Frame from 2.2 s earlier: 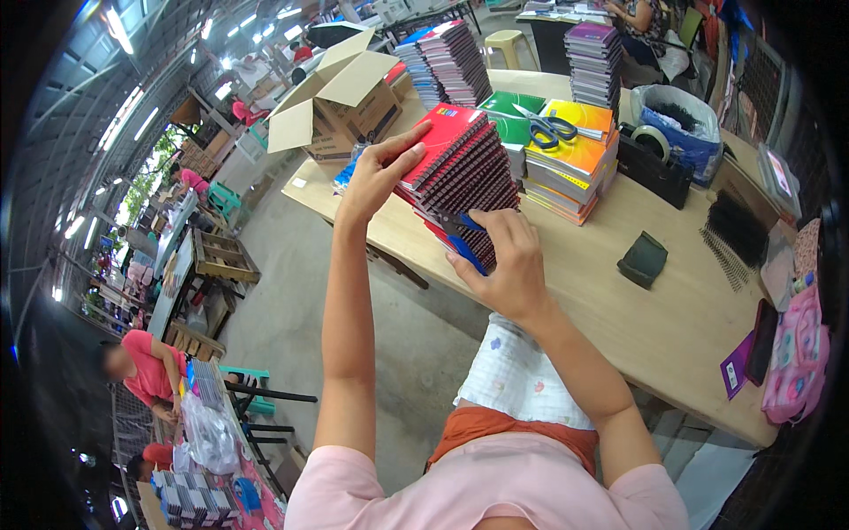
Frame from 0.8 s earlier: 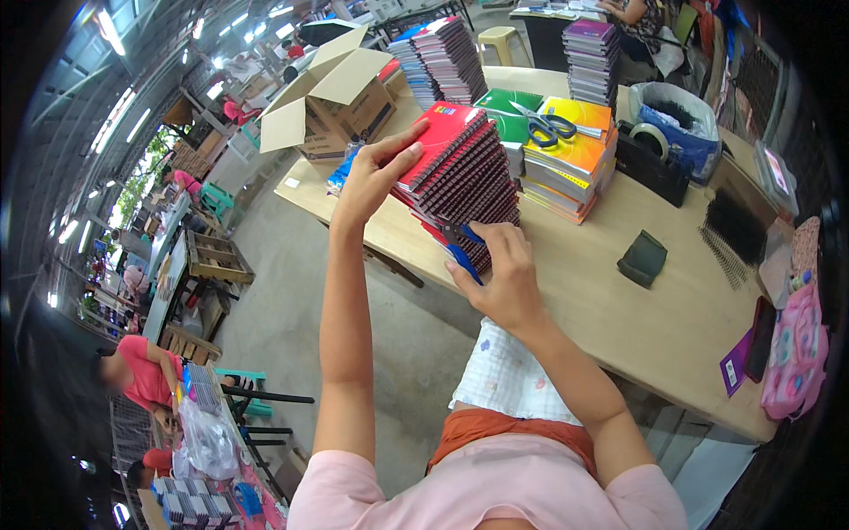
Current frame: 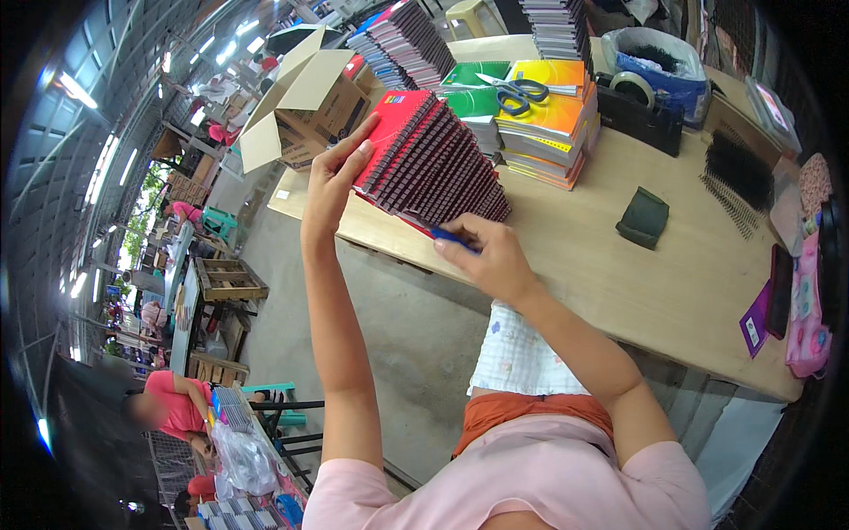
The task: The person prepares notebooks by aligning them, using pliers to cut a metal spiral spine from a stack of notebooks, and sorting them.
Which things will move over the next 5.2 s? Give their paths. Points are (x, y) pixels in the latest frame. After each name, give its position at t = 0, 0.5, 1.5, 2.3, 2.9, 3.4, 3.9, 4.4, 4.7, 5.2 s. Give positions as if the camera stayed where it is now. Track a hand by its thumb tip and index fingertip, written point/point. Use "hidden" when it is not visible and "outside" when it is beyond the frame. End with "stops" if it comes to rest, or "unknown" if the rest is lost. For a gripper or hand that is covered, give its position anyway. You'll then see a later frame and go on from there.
blue-handled pliers: (442, 233) (448, 231) (457, 233) (471, 228) (473, 220) (477, 217) (471, 179) (482, 172) (474, 172) (476, 166)
right hand: (440, 247)/(445, 228) (448, 248)/(460, 209) (456, 249)/(466, 214) (470, 240)/(470, 204) (473, 230)/(470, 195) (475, 227)/(476, 193) (436, 203)/(461, 166) (445, 197)/(470, 160) (437, 199)/(465, 157) (432, 195)/(466, 151)

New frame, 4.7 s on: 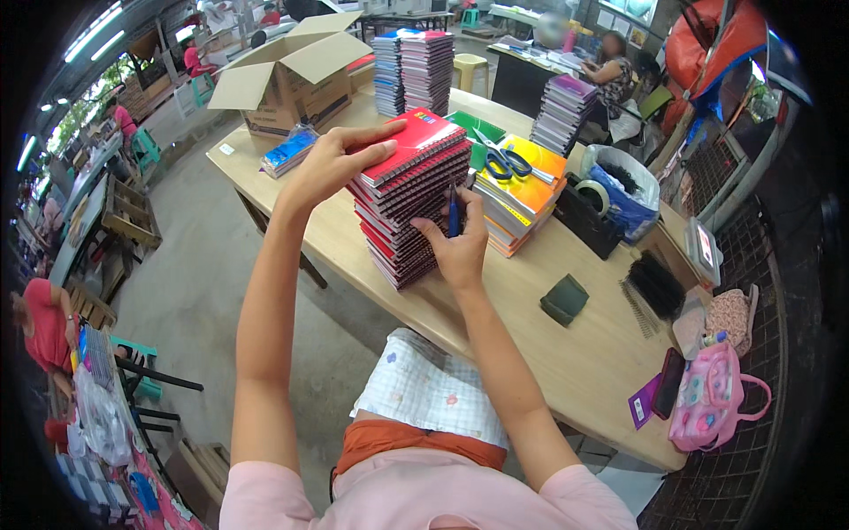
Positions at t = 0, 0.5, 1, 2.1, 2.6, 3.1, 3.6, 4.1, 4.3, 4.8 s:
blue-handled pliers: (454, 212) (459, 207) (456, 211) (426, 256) (427, 259) (424, 266) (425, 270) stops
right hand: (411, 221)/(450, 196) (411, 215)/(453, 191) (409, 220)/(451, 193) (402, 262)/(430, 237) (419, 255)/(414, 251) (416, 269)/(431, 243) (414, 274)/(427, 252) stops

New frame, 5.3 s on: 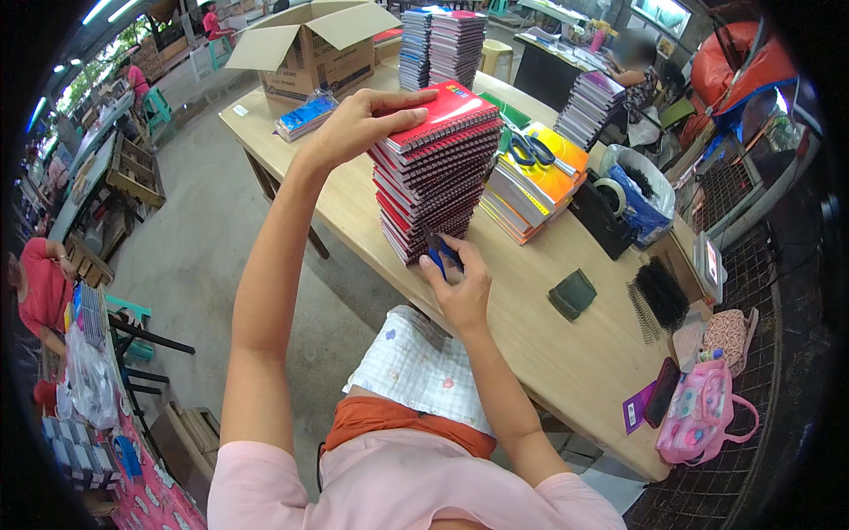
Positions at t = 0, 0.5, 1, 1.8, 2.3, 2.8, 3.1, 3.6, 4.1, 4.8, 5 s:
blue-handled pliers: (438, 250) (433, 249) (438, 256) (446, 253) (442, 270) (440, 265) (444, 266) (435, 281) (441, 268) (430, 274) (435, 285)
right hand: (425, 258)/(440, 241) (429, 255)/(431, 248) (424, 262)/(443, 240) (436, 259)/(443, 247) (438, 257)/(430, 259) (426, 267)/(440, 252) (430, 269)/(436, 257) (432, 268)/(423, 268) (432, 272)/(447, 254) (424, 277)/(438, 261) (431, 270)/(425, 272)

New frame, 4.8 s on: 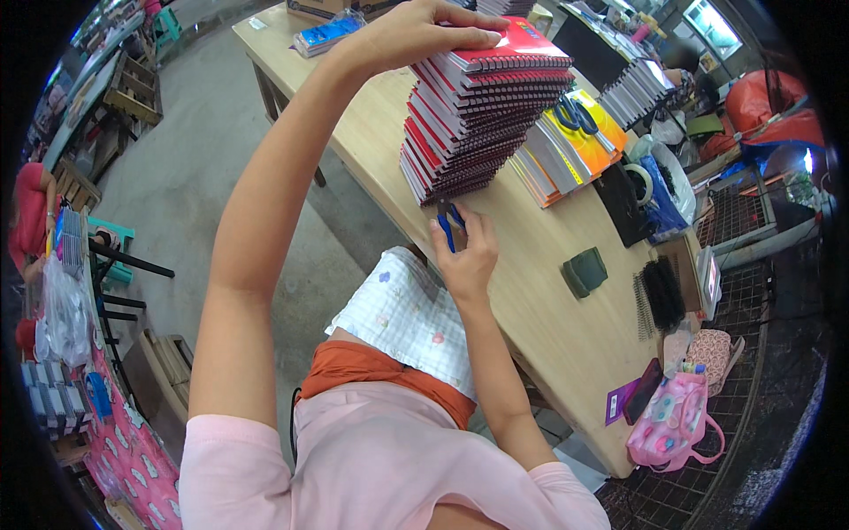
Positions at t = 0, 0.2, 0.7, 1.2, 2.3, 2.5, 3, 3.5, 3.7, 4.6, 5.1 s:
blue-handled pliers: (448, 220) (451, 233) (457, 224) (460, 225) (469, 217) (456, 224) (456, 220) (451, 220) (457, 220) (454, 221) (456, 214)
left hand: (494, 44)/(501, 31) (501, 46)/(507, 27) (500, 40)/(502, 27) (498, 32)/(504, 22) stops
right hand: (441, 222)/(459, 208) (451, 216)/(441, 217) (445, 222)/(456, 212) (445, 231)/(466, 215) (453, 220)/(463, 213) (444, 232)/(461, 214) (442, 226)/(455, 214) (438, 227)/(457, 209) (441, 225)/(459, 209) (439, 227)/(459, 209) (446, 220)/(454, 217)

